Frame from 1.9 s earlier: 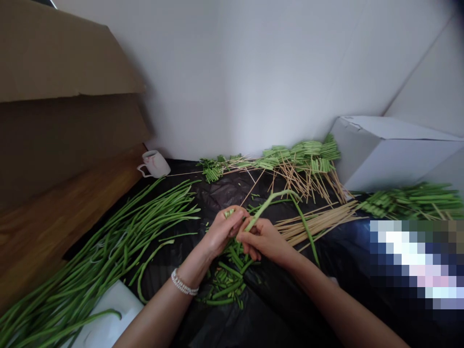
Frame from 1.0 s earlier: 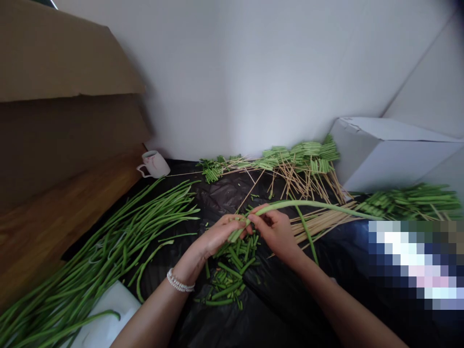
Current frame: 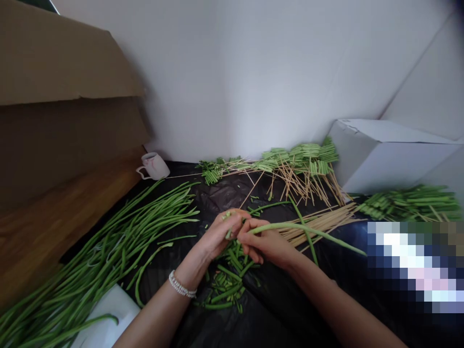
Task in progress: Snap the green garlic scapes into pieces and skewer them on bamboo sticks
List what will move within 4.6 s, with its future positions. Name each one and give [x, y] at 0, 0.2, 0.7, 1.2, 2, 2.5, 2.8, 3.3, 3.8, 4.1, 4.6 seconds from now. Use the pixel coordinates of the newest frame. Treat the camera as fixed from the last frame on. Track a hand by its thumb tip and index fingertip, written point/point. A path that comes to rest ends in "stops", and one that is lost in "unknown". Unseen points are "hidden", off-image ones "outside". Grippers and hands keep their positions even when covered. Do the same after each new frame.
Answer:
pale green garlic scape: [303, 227] [304, 228] [287, 214] [268, 193] [271, 194] [258, 199] [266, 196] [294, 224] [305, 239] [290, 212] [241, 200]
handful of snapped scape pieces: [228, 224] [235, 226] [229, 221] [235, 226] [231, 234] [233, 220] [232, 221] [237, 229] [234, 236] [229, 228] [228, 217]
left hand: [243, 217]/[245, 222] [257, 239]/[259, 228] [249, 222]/[247, 226] [246, 228]/[248, 239] [243, 224]/[237, 233] [252, 224]/[251, 221] [248, 221]/[247, 232] [246, 229]/[244, 239] [245, 223]/[242, 233] [240, 210]/[240, 218] [249, 219]/[246, 220]
right hand: [239, 235]/[244, 240] [233, 248]/[240, 254] [246, 220]/[245, 219] [244, 222]/[249, 225] [246, 221]/[251, 227] [235, 237]/[241, 240] [251, 213]/[253, 218] [245, 223]/[250, 225] [247, 220]/[252, 227] [242, 228]/[248, 232] [243, 226]/[254, 236]

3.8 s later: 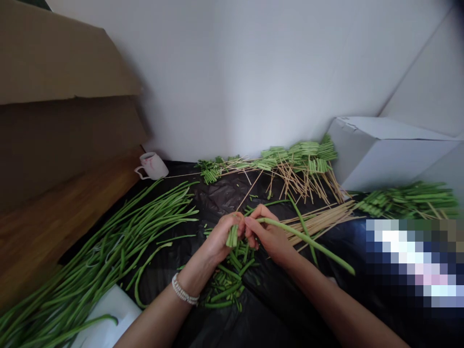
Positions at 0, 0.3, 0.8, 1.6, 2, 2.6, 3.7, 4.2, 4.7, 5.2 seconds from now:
pale green garlic scape: [303, 237] [288, 211] [240, 199] [268, 207] [274, 210] [239, 212] [258, 214] [257, 213] [254, 216] [261, 217]
handful of snapped scape pieces: [233, 235] [227, 227] [227, 217] [235, 225] [230, 231] [226, 219] [233, 224] [233, 223] [234, 225] [232, 229]
left hand: [244, 222]/[240, 232] [238, 209]/[238, 217] [247, 217]/[245, 219] [246, 226]/[247, 236] [240, 216]/[235, 228] [247, 218]/[245, 220] [253, 227]/[248, 235] [251, 225]/[250, 233] [244, 229]/[246, 237] [244, 226]/[244, 233]

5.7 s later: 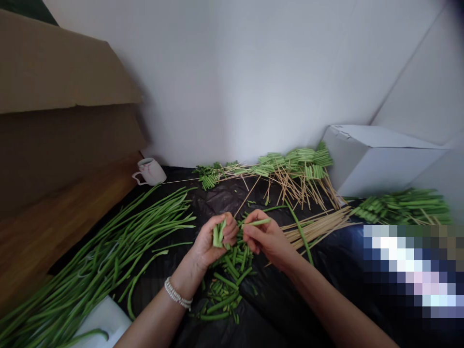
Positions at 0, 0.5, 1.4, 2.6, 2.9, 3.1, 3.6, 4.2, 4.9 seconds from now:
pale green garlic scape: [257, 223] [246, 224] hidden hidden hidden hidden hidden hidden hidden
curved dark green garlic scape: [272, 208] [272, 208] [261, 216] [242, 201] [239, 208] [243, 205] [248, 199] [235, 219] [259, 219]
handful of snapped scape pieces: [219, 234] [227, 227] [210, 221] [215, 228] [223, 233] [229, 234] [227, 227] [226, 234] [230, 233]
left hand: [228, 219]/[225, 231] [246, 228]/[240, 229] [214, 210]/[217, 203] [228, 220]/[229, 214] [243, 231]/[242, 229] [248, 239]/[248, 239] [241, 233]/[243, 236] [242, 230]/[242, 230] [250, 240]/[250, 236]
right hand: [245, 228]/[249, 227] [235, 238]/[242, 245] [278, 217]/[271, 214] [253, 221]/[255, 222] [247, 228]/[249, 228] [247, 227]/[251, 228] [240, 227]/[245, 230] [237, 247]/[236, 249] [252, 217]/[251, 229]

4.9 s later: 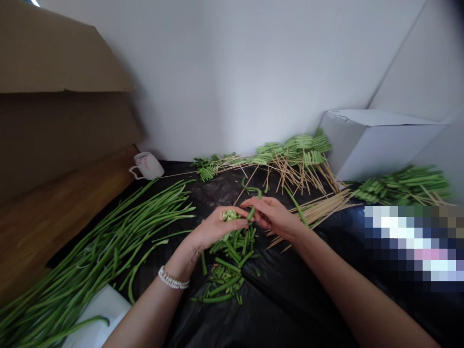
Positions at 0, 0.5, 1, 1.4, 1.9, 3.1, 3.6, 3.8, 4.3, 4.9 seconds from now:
curved dark green garlic scape: [257, 191] [265, 187] [248, 193] [252, 181] [271, 187] [245, 182] [272, 170] [278, 166] [275, 168] [274, 189]
handful of snapped scape pieces: [229, 216] [230, 212] [224, 221] [225, 217] [229, 214] [227, 214] [230, 212] [232, 215] [232, 227] hidden
left hand: [249, 221]/[250, 218] [243, 214]/[244, 220] [240, 207]/[240, 211] [245, 210]/[246, 216] [249, 218]/[249, 223] [246, 211]/[242, 209] [249, 218]/[250, 221] [247, 220]/[248, 225] [239, 212]/[241, 217] [240, 208]/[245, 203]
right hand: [250, 198]/[250, 211] [240, 211]/[245, 211] [237, 218]/[240, 224] [247, 202]/[244, 210] [245, 204]/[248, 209] [231, 230]/[240, 234] [243, 208]/[246, 210] [243, 210]/[247, 214] [246, 204]/[252, 209] [250, 199]/[254, 205]

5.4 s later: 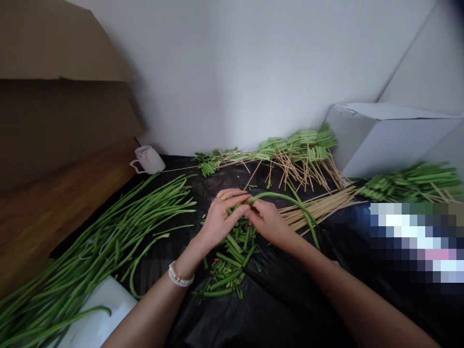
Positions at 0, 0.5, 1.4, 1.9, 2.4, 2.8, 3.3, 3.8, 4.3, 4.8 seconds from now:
curved dark green garlic scape: [284, 197] [282, 192] [294, 217] [259, 190] [247, 199] [255, 189] [263, 195] [257, 199] [247, 196] [247, 202]
left hand: [248, 206]/[252, 197] [244, 203]/[246, 205] [245, 212]/[242, 224] [245, 200]/[247, 207] [247, 203]/[243, 217] [246, 208]/[249, 221] [242, 210]/[243, 221] [238, 199]/[236, 208] [246, 203]/[244, 203] [241, 210]/[240, 219]
right hand: [244, 209]/[244, 213] [245, 202]/[249, 207] [242, 207]/[247, 210] [235, 227]/[244, 235] [248, 197]/[252, 207] [247, 199]/[252, 203] [240, 206]/[247, 208] [235, 215]/[242, 217] [235, 216]/[242, 220] [248, 197]/[249, 201]

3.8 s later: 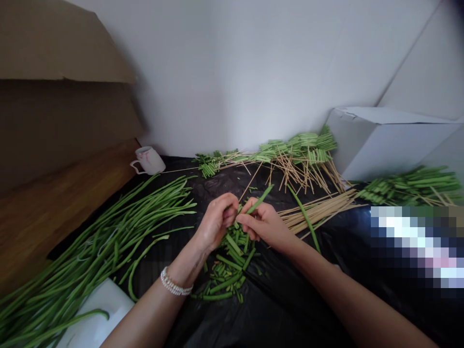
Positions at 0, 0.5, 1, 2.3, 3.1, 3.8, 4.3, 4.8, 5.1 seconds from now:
curved dark green garlic scape: [259, 201] [249, 199] [249, 204] [247, 201] [241, 205] stops
left hand: [240, 201]/[238, 210] [248, 206]/[245, 205] [243, 212]/[241, 221] [246, 203]/[247, 200] [243, 208]/[244, 212] [238, 212]/[239, 221] [242, 216]/[235, 220] [240, 214]/[243, 209] [240, 212]/[239, 220]
right hand: [237, 217]/[243, 219] [236, 218]/[243, 222] [250, 199]/[250, 203] [251, 199]/[242, 195] [250, 205]/[244, 199] [249, 214]/[245, 217] [247, 214]/[243, 217] [248, 210]/[247, 216] [248, 213]/[245, 220]

